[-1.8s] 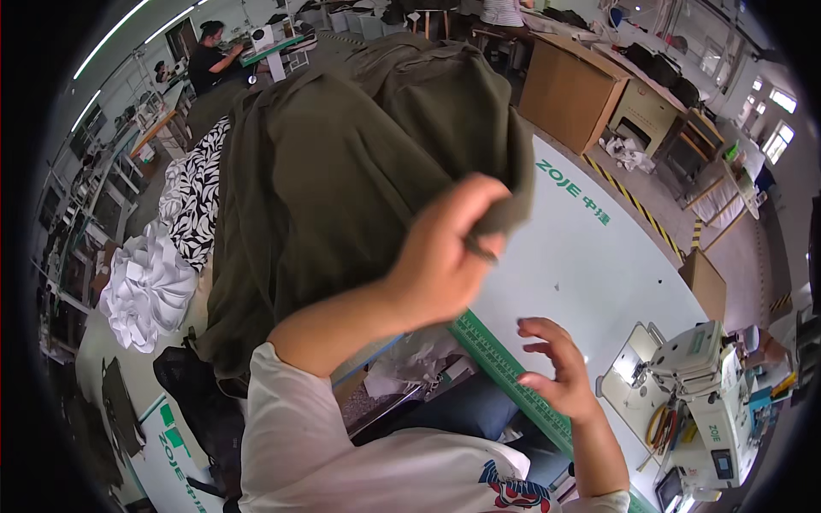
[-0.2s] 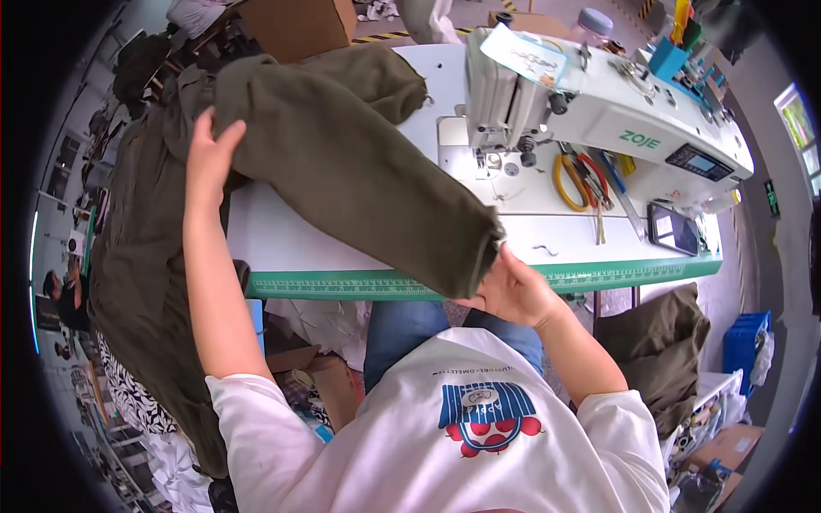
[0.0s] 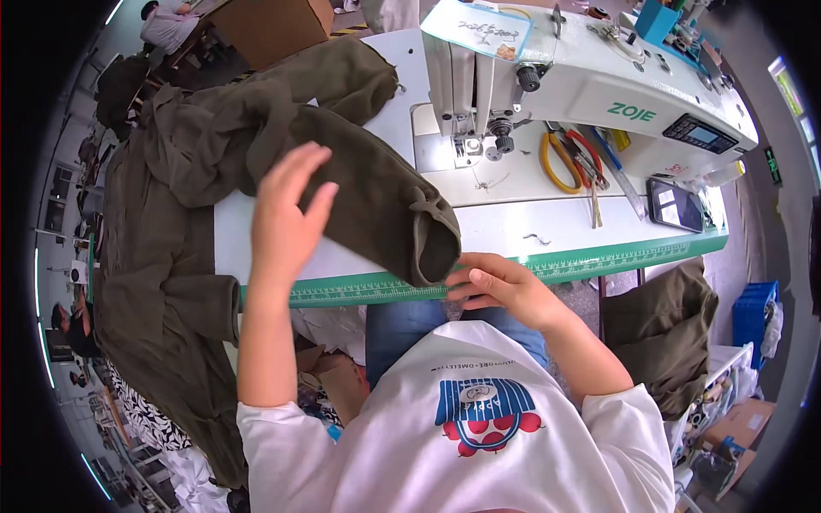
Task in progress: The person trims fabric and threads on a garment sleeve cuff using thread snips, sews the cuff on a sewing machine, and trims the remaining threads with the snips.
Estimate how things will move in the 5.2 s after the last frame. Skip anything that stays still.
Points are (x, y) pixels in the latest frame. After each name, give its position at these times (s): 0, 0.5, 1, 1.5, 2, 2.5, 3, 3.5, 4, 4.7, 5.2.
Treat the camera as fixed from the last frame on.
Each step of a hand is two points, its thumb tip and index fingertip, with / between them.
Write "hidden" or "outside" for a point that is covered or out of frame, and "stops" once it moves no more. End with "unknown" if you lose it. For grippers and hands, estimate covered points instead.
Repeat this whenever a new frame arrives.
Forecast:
olive green garment: (289, 141) (301, 145) (309, 147) (298, 145) (269, 144) (277, 143) (283, 146) (284, 146) (287, 144) stops
left hand: (330, 189)/(320, 148) (429, 239)/(418, 216) (374, 244)/(398, 224) (418, 249)/(418, 229) (426, 255)/(426, 249) (334, 223)/(336, 221) (418, 236)/(428, 225) (375, 217)/(392, 215) (376, 231)/(388, 214) (397, 233)/(399, 226) (412, 236)/(412, 230)
right hand: (472, 271)/(456, 262) (456, 224)/(449, 202) (466, 231)/(449, 228) (448, 231)/(425, 227) (443, 229)/(427, 233) (469, 206)/(453, 210) (448, 236)/(440, 227) (460, 229)/(448, 220) (445, 242)/(436, 233) (443, 219)/(431, 231) (440, 228)/(431, 236)

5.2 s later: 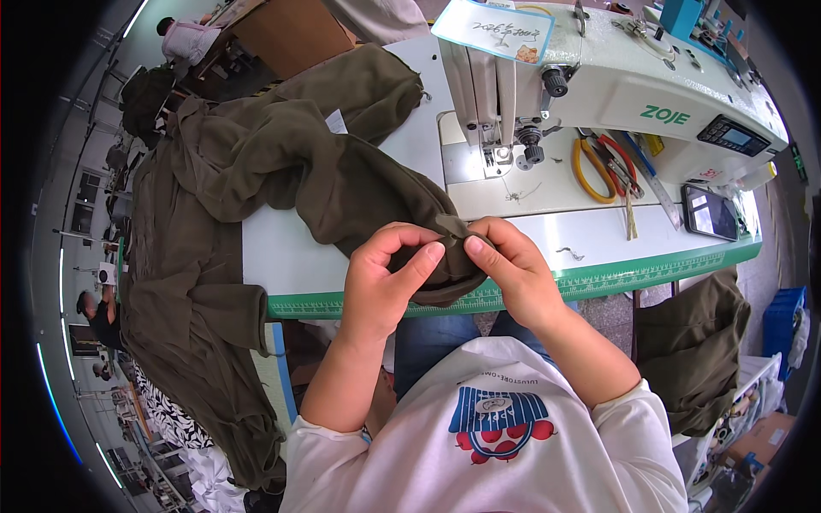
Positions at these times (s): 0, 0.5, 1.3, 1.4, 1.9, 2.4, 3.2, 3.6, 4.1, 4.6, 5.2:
metal thread snips: (617, 172) (617, 172) (487, 261) (486, 251) (481, 248) (484, 242) (522, 240) (511, 301) (504, 302) (518, 246) (530, 230)
left hand: (438, 249)/(438, 242) (436, 238)/(437, 234) (444, 234)/(443, 224) (442, 237)/(441, 224) (450, 248)/(450, 235) (454, 248)/(453, 241) (473, 260)/(467, 236) (458, 245)/(460, 242) (461, 239)/(468, 242) (439, 236)/(440, 239) (441, 250)/(440, 233)
right hand: (468, 241)/(459, 249) (575, 182)/(584, 168) (487, 281)/(498, 266) (483, 267)/(500, 260) (469, 262)/(490, 257) (477, 261)/(493, 253) (490, 253)/(490, 246) (492, 278)/(481, 255) (492, 275)/(478, 266) (476, 256)/(484, 241) (505, 245)/(495, 237)

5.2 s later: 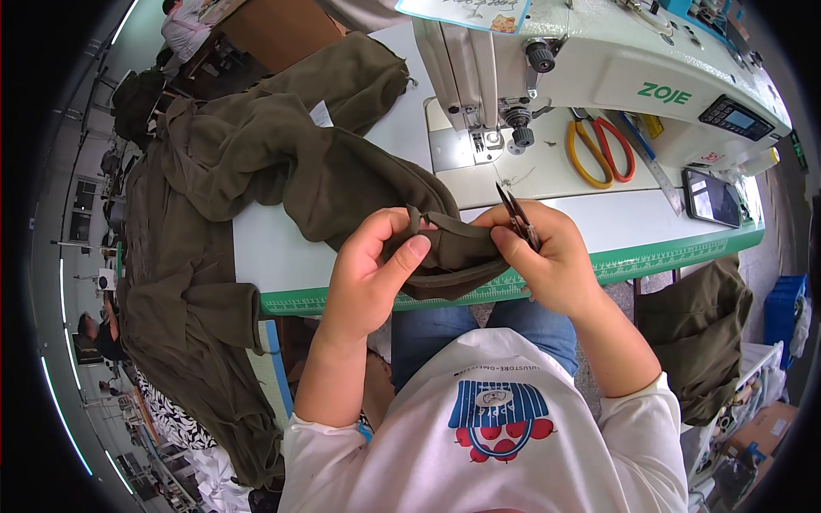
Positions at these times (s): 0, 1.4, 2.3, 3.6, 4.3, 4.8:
metal thread snips: (520, 221) (501, 231) (496, 243) (581, 137) stops
left hand: (428, 244)/(426, 225) (450, 245)/(444, 225) (476, 260)/(465, 243) (415, 234)/(433, 214) (450, 277)/(457, 262) (444, 272)/(447, 253)
right hand: (496, 236)/(485, 227) (499, 245)/(493, 243) (496, 253)/(518, 247) (501, 245)/(490, 229) (475, 266)/(467, 237) (539, 177)/(531, 165)

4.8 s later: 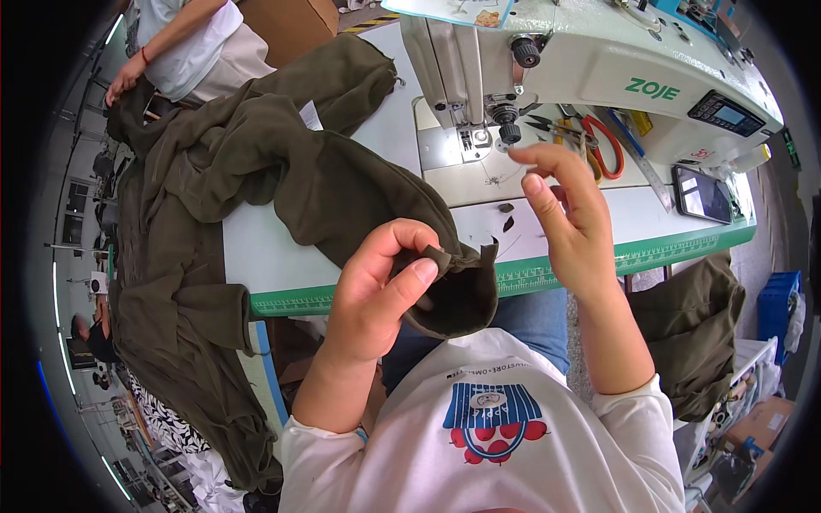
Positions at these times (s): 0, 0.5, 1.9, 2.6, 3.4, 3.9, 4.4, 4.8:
olive green garment: (289, 154) (291, 155) (300, 148) (287, 155) (298, 144) (302, 139) (299, 152) (298, 149)
left hand: (432, 268)/(435, 249) (402, 251)/(445, 229) (452, 279)/(460, 263) (401, 263)/(402, 252) (463, 190)/(473, 180) (459, 197)/(464, 184) stops
right hand: (528, 173)/(520, 161) (507, 258)/(505, 239) (477, 274)/(468, 258) (423, 249)/(412, 258) (503, 179)/(506, 175) (502, 209)/(489, 193) (496, 210)/(488, 197) (503, 204)/(500, 197)

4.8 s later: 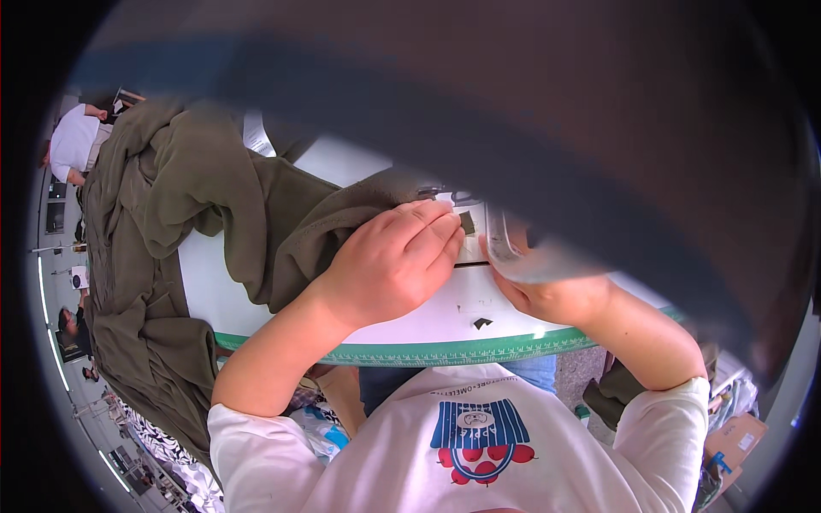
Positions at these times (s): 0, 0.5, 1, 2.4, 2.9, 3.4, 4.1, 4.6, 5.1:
olive green garment: (231, 192) (234, 189) (232, 180) (232, 184) (228, 175) (229, 176) (231, 167) (205, 197) (150, 277)
left hand: (444, 252)/(451, 236) (446, 256)/(452, 239) (432, 229)/(447, 213) (423, 204)/(434, 189) (441, 205)/(440, 205) (431, 192)/(444, 165) (427, 192)/(441, 170) (384, 214)/(387, 202) (338, 403)/(329, 432)
right hand: (503, 262)/(500, 254) (492, 266)/(485, 252) (484, 259)/(481, 241) (507, 208)/(513, 201) (527, 188)/(525, 195) (521, 184)/(519, 194) (505, 300)/(492, 275) (431, 314)/(430, 278) (377, 406)/(371, 426)

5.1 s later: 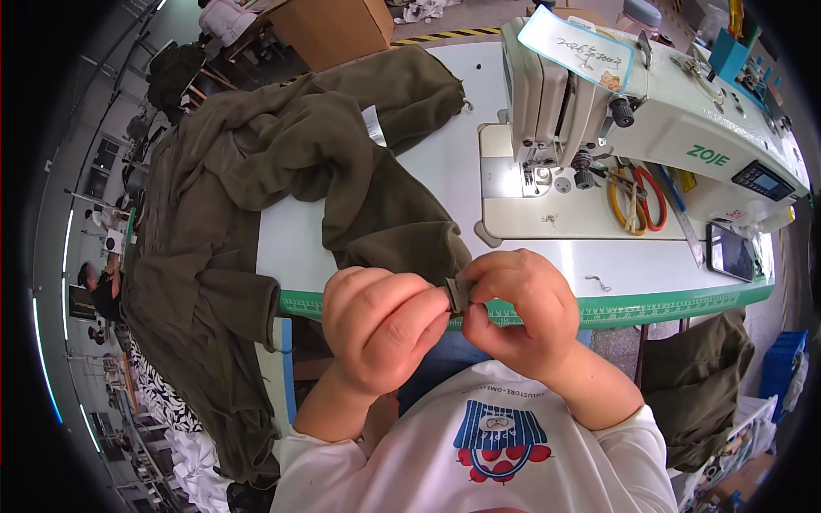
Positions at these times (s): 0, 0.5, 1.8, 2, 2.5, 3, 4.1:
olive green garment: (336, 151) (338, 153) (353, 159) (353, 161) (350, 161) stops
left hand: (436, 298)/(441, 293) (443, 312)/(455, 313) (446, 355)/(451, 352) (443, 355)/(446, 354) (442, 342)/(443, 346) (460, 353)/(434, 331) (459, 330)/(464, 308)
right hand: (469, 301)/(477, 287) (484, 314)/(488, 308) (487, 353)/(488, 334) (486, 356)/(484, 339) (468, 337)/(448, 307) (476, 339)/(458, 314) (471, 330)/(472, 304)

